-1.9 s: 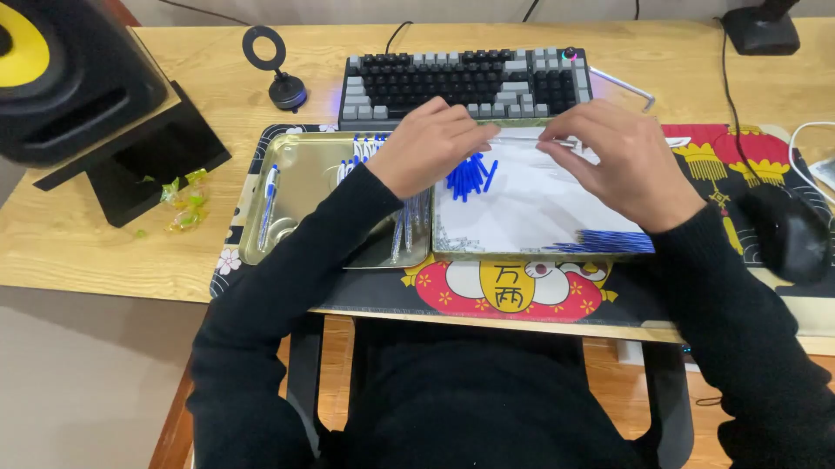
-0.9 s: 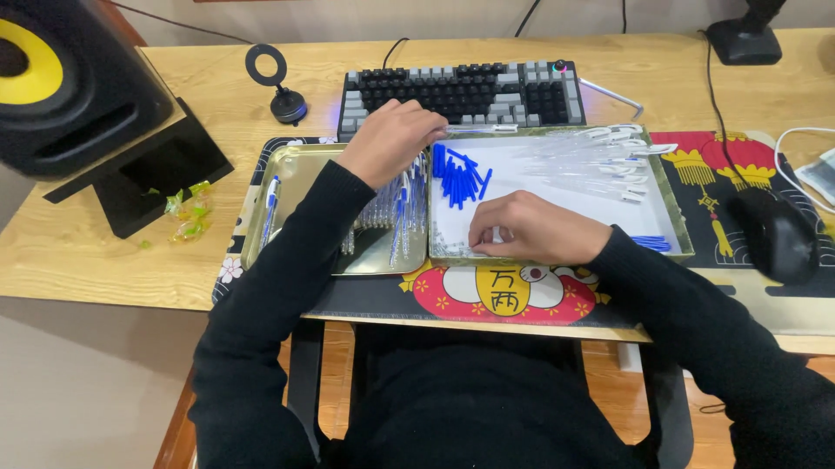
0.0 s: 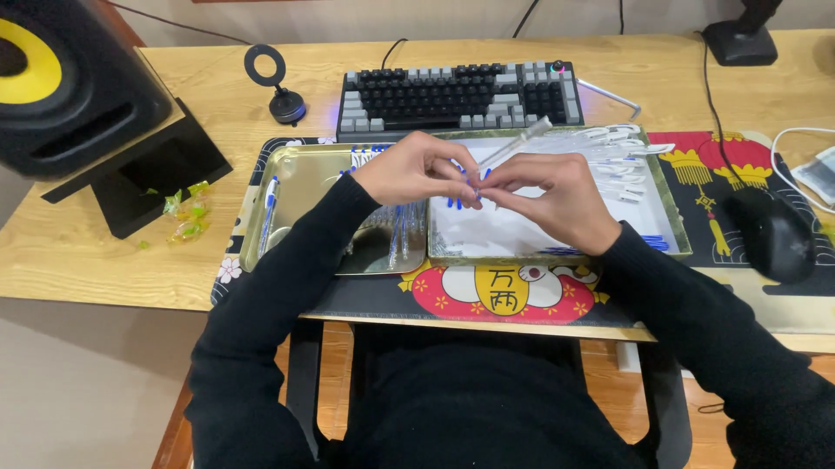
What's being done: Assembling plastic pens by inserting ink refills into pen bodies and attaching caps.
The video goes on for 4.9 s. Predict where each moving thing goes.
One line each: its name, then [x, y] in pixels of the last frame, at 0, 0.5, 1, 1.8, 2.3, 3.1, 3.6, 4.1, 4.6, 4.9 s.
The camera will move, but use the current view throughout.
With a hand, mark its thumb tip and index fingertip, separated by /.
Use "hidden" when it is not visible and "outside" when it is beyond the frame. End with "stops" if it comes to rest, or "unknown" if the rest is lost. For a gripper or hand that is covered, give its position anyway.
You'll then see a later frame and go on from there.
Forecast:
clear pen barrel with white clip: [511, 146] [516, 149] [520, 174] [480, 194] [479, 160] [472, 155] [476, 162] [475, 159] [474, 159] [477, 166]
left hand: [477, 196]/[482, 189] [478, 193]/[483, 198] [479, 212]/[487, 219] [448, 197]/[457, 204] [442, 169]/[452, 182] [433, 165]/[445, 174] [440, 171]/[452, 178] [440, 171]/[443, 188] stops
right hand: [487, 194]/[480, 186] [492, 187]/[488, 178] [509, 169]/[507, 160] [522, 160]/[512, 153] [534, 152]/[527, 137] [532, 159]/[523, 141] [526, 164]/[512, 142] [581, 238]/[568, 231] [572, 222]/[569, 222] [563, 171]/[564, 169]

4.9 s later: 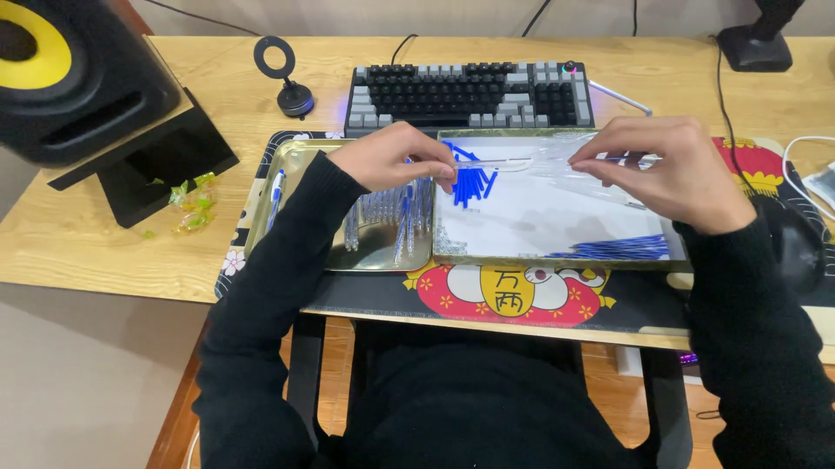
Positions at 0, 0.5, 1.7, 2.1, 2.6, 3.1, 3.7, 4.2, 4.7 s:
clear pen barrel with white clip: [488, 164] [495, 170] [493, 114] [493, 121] [506, 135] [499, 147] [507, 150] stops
thin blue ink refill: [613, 159] [559, 167] [484, 121] [484, 126] [496, 138] [489, 150] [496, 154] stops
blue plastic pen cap: hidden [488, 186] [498, 202] [554, 135] [593, 110] [574, 133] [574, 129] [577, 136] [572, 143]
left hand: [453, 173]/[457, 183] [457, 179]/[460, 191] [462, 145]/[463, 161] [460, 151]/[461, 165] [468, 159]/[473, 175] [464, 165]/[465, 182] [469, 171]/[469, 197] [467, 163]/[456, 203] [475, 170]/[475, 189]
right hand: [576, 172]/[577, 169] [548, 178]/[544, 170] [506, 204]/[496, 199] [552, 146]/[552, 125] [592, 116]/[600, 105] [571, 141]/[579, 124] [569, 137]/[577, 135] [566, 146]/[569, 144] [615, 143]/[538, 144]

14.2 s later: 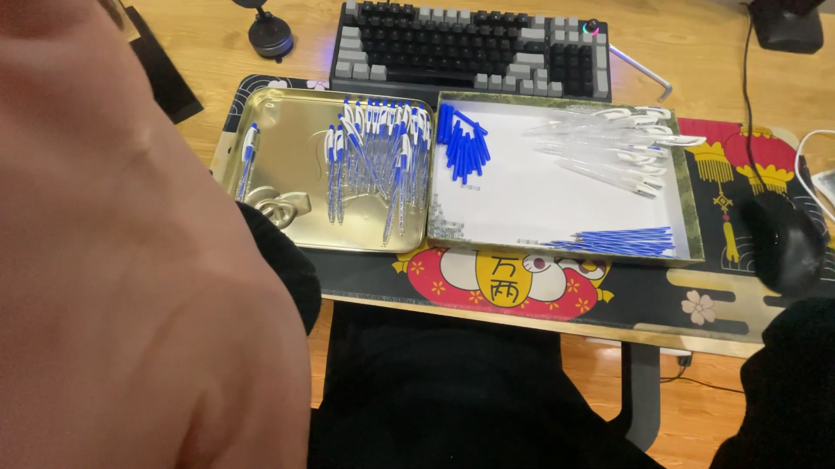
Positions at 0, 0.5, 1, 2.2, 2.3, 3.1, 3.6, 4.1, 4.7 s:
clear pen barrel with white clip: hidden hidden hidden hidden hidden hidden hidden [535, 146] [495, 75]

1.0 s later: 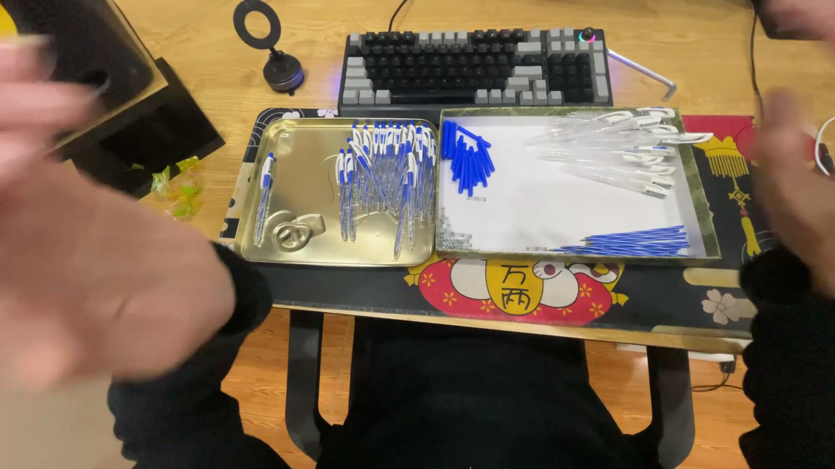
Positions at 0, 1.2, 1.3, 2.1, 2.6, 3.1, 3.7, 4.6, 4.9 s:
clear pen barrel with white clip: hidden hidden hidden hidden hidden [529, 161] [483, 97] [493, 108] [496, 98]
left hand: outside/[167, 64] [427, 175]/[413, 175] [425, 172]/[413, 173] [418, 166]/[417, 173] [424, 162]/[424, 170] [487, 169]/[501, 118] [432, 115]/[435, 105] [443, 128]/[449, 115] [438, 124]/[449, 111]
right hand: [768, 93]/[764, 172] [578, 251]/[570, 241] [588, 252]/[571, 246] [612, 169]/[614, 160] [609, 187]/[605, 177] [540, 176]/[534, 159] [503, 185]/[511, 177] [486, 201]/[488, 195] [566, 139]/[564, 123]

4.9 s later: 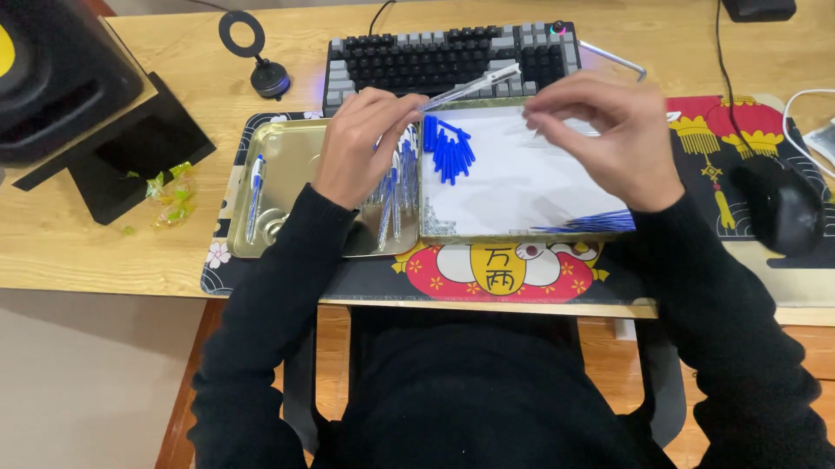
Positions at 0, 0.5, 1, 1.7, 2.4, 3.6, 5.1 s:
clear pen barrel with white clip: [467, 89] [480, 104] [479, 107] [482, 119] [447, 115] [469, 136] [468, 117]
small metal spring: [526, 115] [536, 97] [535, 101] hidden hidden hidden hidden
thin blue ink refill: hidden hidden hidden hidden [588, 228] [590, 122] [571, 86]
left hand: [414, 116]/[424, 103] [425, 126]/[429, 107] [427, 125]/[429, 111] [432, 138]/[434, 124] [432, 140]/[428, 125] [435, 146]/[424, 137] [434, 145]/[430, 135]
right hand: [532, 121]/[529, 106] [544, 102]/[537, 89] [542, 111]/[538, 96] [530, 134]/[521, 97] [570, 225]/[564, 224] [572, 130]/[570, 126] [662, 71]/[602, 36]

